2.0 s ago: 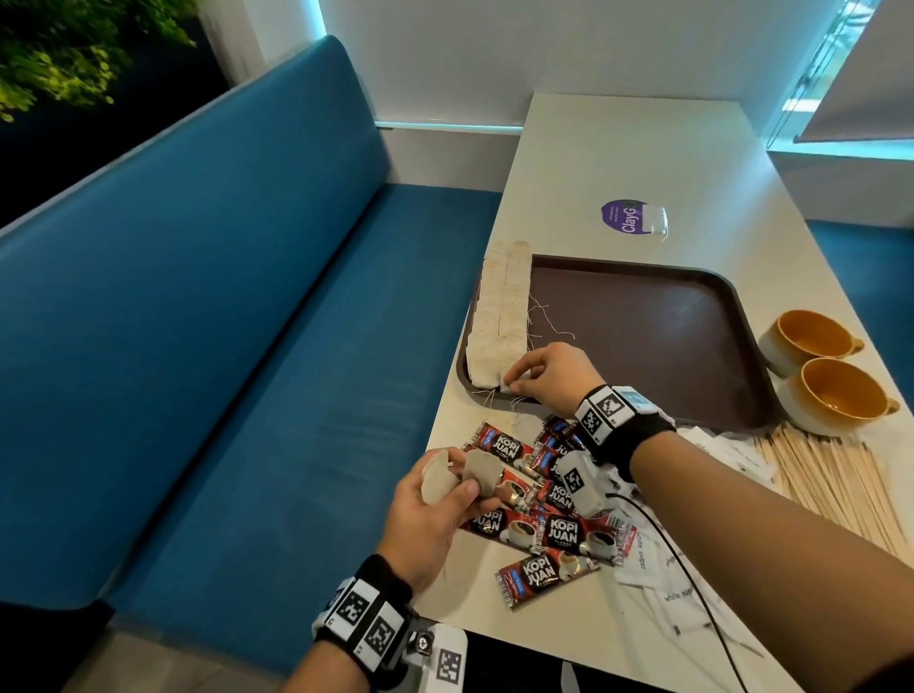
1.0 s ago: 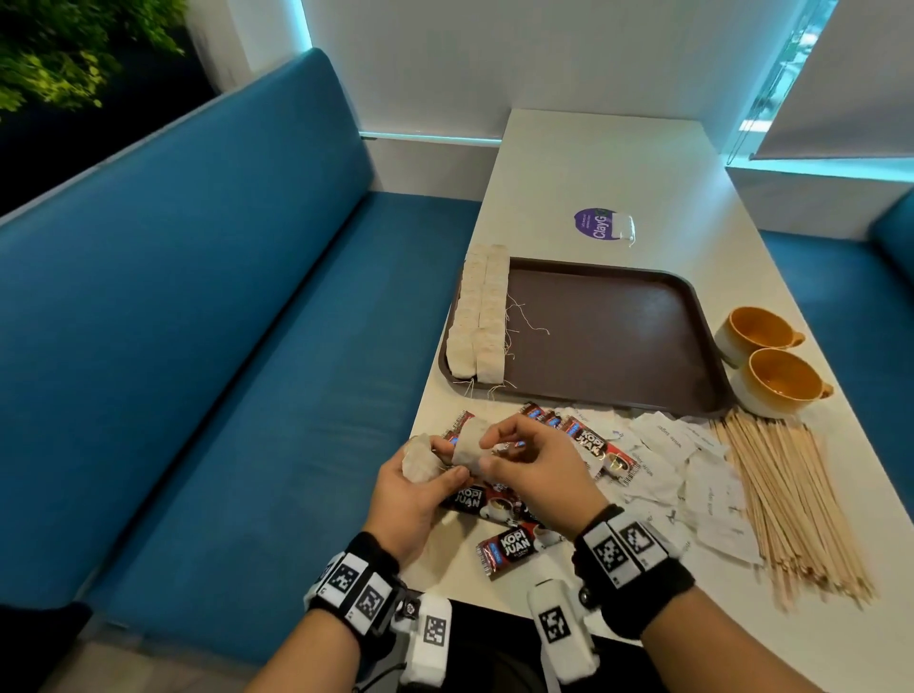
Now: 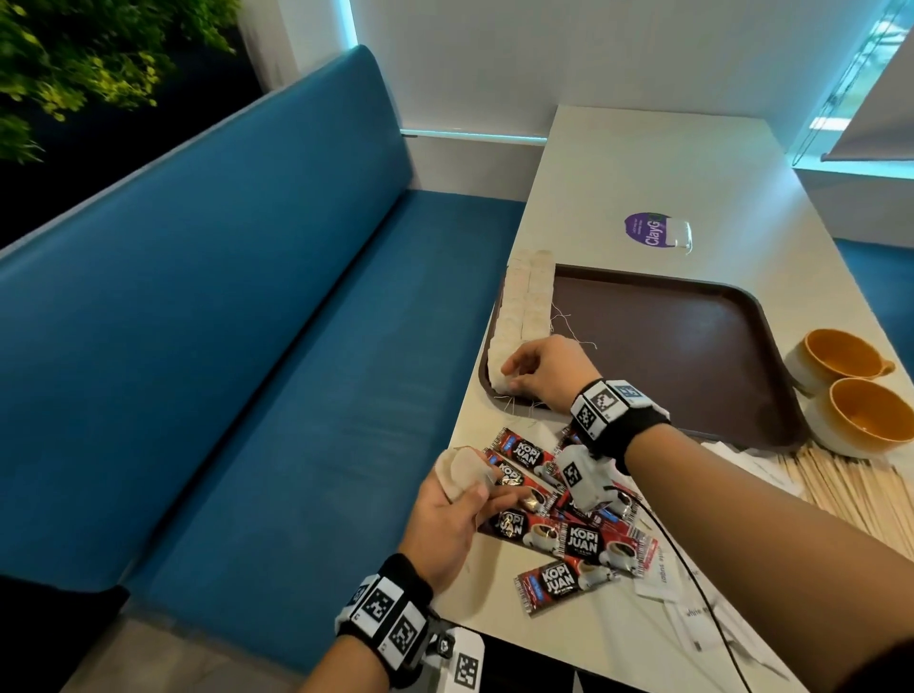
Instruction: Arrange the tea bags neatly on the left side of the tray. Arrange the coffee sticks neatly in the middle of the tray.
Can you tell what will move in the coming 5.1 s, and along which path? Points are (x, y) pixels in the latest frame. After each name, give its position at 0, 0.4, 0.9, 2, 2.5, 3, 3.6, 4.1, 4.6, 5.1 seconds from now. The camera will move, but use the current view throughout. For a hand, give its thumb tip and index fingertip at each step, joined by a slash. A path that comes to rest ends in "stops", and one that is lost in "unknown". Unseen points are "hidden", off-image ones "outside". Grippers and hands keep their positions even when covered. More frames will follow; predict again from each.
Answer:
white tea bag: (470, 467) (487, 467) (488, 464) (540, 378) (537, 384) stops
white tea bag: (448, 474) (457, 478) (460, 479) (479, 369) (508, 375) stops
bunch of red coffee sticks: (540, 517) (540, 517) (540, 517) (540, 517) (540, 517) (540, 517) (540, 517) (540, 517) (526, 532) (504, 497)
bunch of red coffee sticks: (600, 543) (600, 543) (600, 543) (600, 543) (600, 543) (600, 543) (600, 543) (600, 543) (635, 593) (688, 594)
left hand: (478, 480)/(484, 461) (490, 480)/(491, 466) (495, 482)/(490, 461) (480, 400)/(480, 395) (526, 386)/(498, 367) (511, 377)/(492, 352) (507, 348)/(480, 344) (545, 510)/(557, 501) (526, 553)/(551, 523) (507, 519)/(512, 518)
right hand: (504, 387)/(507, 376) (500, 387)/(505, 381) (515, 380)/(528, 379) (547, 379)/(549, 384) (545, 382)/(556, 375) (537, 385)/(539, 383) (579, 363)/(580, 361) (629, 518)/(632, 509) (593, 570)/(585, 528) (671, 536)/(686, 537)

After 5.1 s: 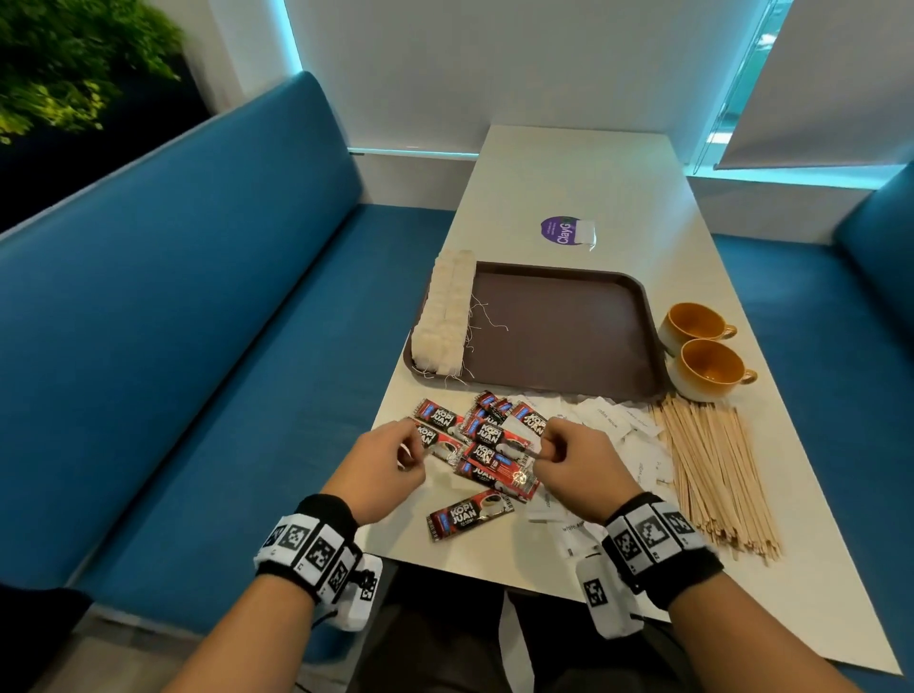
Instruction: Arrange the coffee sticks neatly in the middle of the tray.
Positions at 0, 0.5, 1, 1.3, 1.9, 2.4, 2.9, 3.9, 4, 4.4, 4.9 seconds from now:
red Kopi Juan coffee stick: (441, 417) (441, 417) (441, 417) (441, 417) (441, 417) (441, 417) (441, 417) (441, 417) (452, 428) (458, 440) hidden
bunch of red coffee sticks: (414, 449) (441, 448) (421, 464) (432, 456) (465, 492) (431, 452) (491, 447) (432, 438) (429, 414) (444, 425) (427, 427)
bunch of red coffee sticks: (503, 469) (502, 461) (488, 460) (503, 444) (601, 412) (568, 404) (559, 418) (491, 422) (489, 421) (531, 377) (498, 415)
left hand: (417, 466)/(418, 462) (440, 458)/(438, 431) (422, 474)/(411, 456) (427, 466)/(433, 458) (484, 522)/(473, 480) (422, 481)/(432, 472) (486, 465)/(491, 454) (428, 450)/(424, 450) (423, 430)/(424, 426) (433, 434)/(451, 408) (427, 436)/(413, 429)
right hand: (545, 466)/(555, 464) (513, 434)/(515, 451) (491, 474)/(498, 451) (505, 453)/(509, 453) (572, 402)/(583, 414) (562, 411)/(558, 408) (538, 446)/(550, 429) (481, 444)/(502, 418) (479, 444)/(499, 418) (528, 390)/(533, 391) (508, 431)/(500, 428)

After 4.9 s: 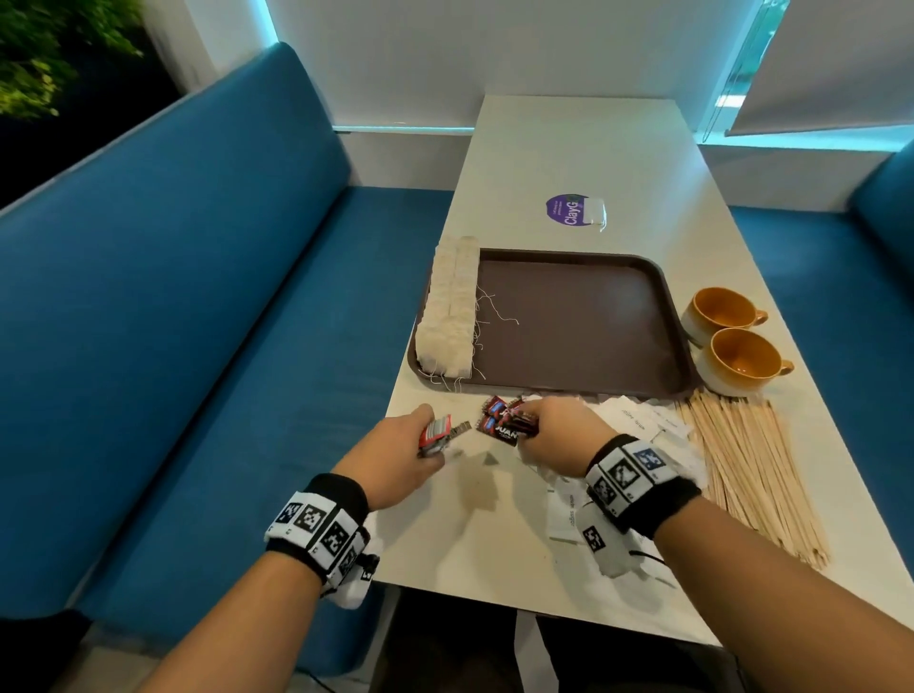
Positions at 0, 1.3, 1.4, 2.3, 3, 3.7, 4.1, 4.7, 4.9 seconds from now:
bunch of red coffee sticks: (437, 434) (439, 409) (426, 405) (475, 443) (547, 457) (568, 464) (548, 475) (528, 460) (514, 456)
bunch of red coffee sticks: (516, 421) (507, 411) (493, 422) (572, 392) (580, 428) hidden hidden hidden hidden
left hand: (440, 450)/(424, 443) (440, 415)/(439, 418) (427, 413)/(433, 409) (469, 459)/(456, 457) (576, 468)/(564, 423) (592, 453)/(589, 409) (575, 439)/(580, 448) (554, 447)/(566, 448) (555, 437)/(558, 438)
right hand: (528, 440)/(518, 436) (504, 430)/(511, 414) (498, 442)/(504, 425) (558, 415)/(557, 397) (563, 395)/(544, 400) (579, 374)/(587, 326) (550, 443)/(528, 372) (528, 530)/(500, 369) (509, 532)/(476, 370)

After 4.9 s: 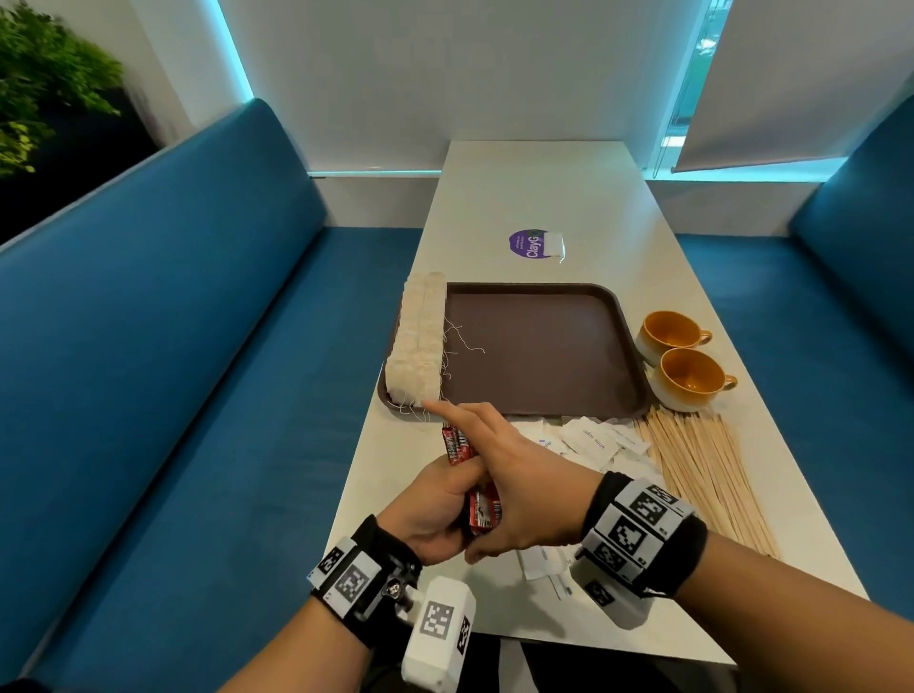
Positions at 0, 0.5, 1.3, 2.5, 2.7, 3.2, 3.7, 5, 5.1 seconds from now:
bunch of red coffee sticks: (473, 480) (350, 396) (372, 371) (366, 389) (401, 429) (428, 489) (447, 482) (390, 466) (385, 462)
red Kopi Juan coffee stick: hidden hidden hidden (385, 387) (427, 421) (503, 465) (525, 466) (494, 309) (488, 293)
left hand: (510, 460)/(515, 460) (383, 410)/(371, 403) (394, 394)/(390, 381) (397, 409)/(412, 375) (434, 441)/(451, 410) (453, 457)/(475, 472) (504, 490)/(476, 469) (426, 462)/(423, 454) (420, 452)/(420, 447)
right hand: (471, 555)/(432, 399) (424, 411)/(461, 365) (393, 374)/(432, 348) (428, 372)/(426, 362) (446, 411)/(442, 401) (523, 472)/(531, 464) (514, 491)/(520, 455) (516, 319)/(520, 310) (510, 300)/(512, 295)

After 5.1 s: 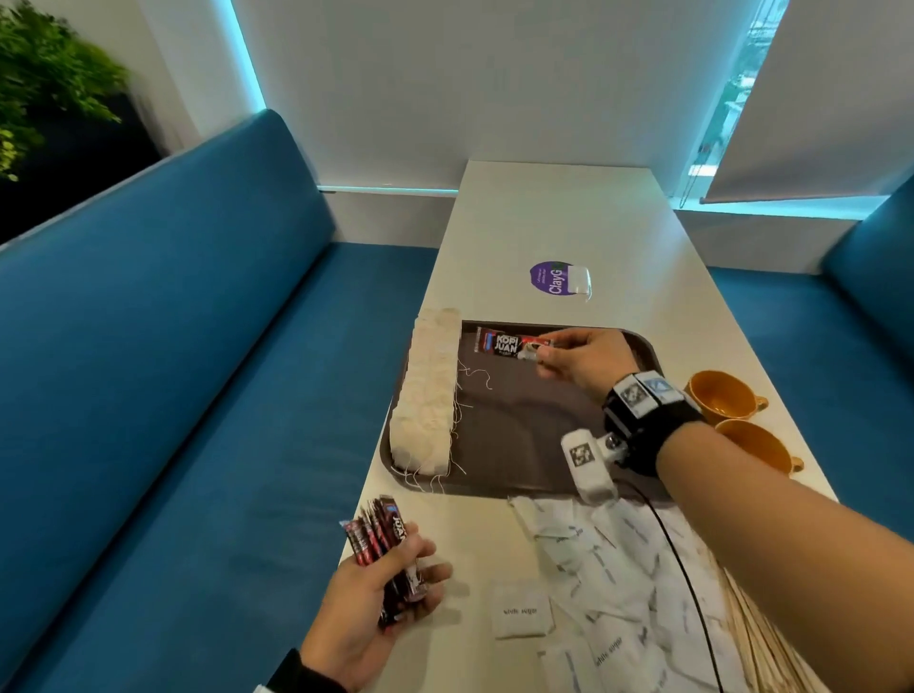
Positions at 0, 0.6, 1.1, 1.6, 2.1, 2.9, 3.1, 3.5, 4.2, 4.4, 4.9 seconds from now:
bunch of red coffee sticks: (386, 554) (388, 539) (390, 544) (392, 550) (395, 586) (440, 611) (459, 626) (426, 590) (391, 567) (393, 559) (394, 553)
red Kopi Juan coffee stick: (513, 344) (486, 335) (487, 328) stops
red Kopi Juan coffee stick: hidden (406, 533) (408, 535) (411, 538) (443, 556) (498, 590) (515, 593) (527, 575) (506, 353) (496, 343) (489, 336)
right hand: (538, 354)/(540, 348) (503, 336)/(510, 328) (504, 334)/(513, 323) (516, 325)/(525, 320) (488, 532)/(487, 514) (503, 657)/(523, 596) (534, 623)/(539, 611) (557, 582)/(557, 550) (528, 359)/(532, 355) (515, 344)/(525, 343) (498, 340)/(517, 334)

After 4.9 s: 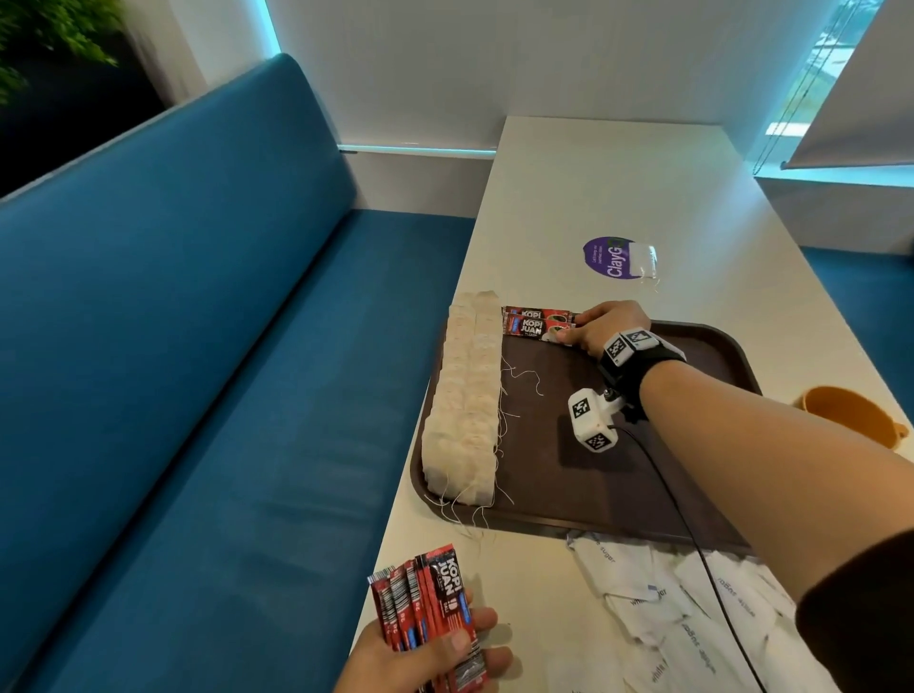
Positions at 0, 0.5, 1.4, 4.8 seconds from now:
bunch of red coffee sticks: (430, 614) (427, 624) outside (424, 649)
red Kopi Juan coffee stick: (456, 607) (454, 609) outside (539, 344)
left hand: (480, 664)/(471, 598) (482, 680)/(475, 607) outside outside/(470, 645)
right hand: (551, 333)/(574, 327) (562, 318)/(590, 323) outside (579, 342)/(592, 348)

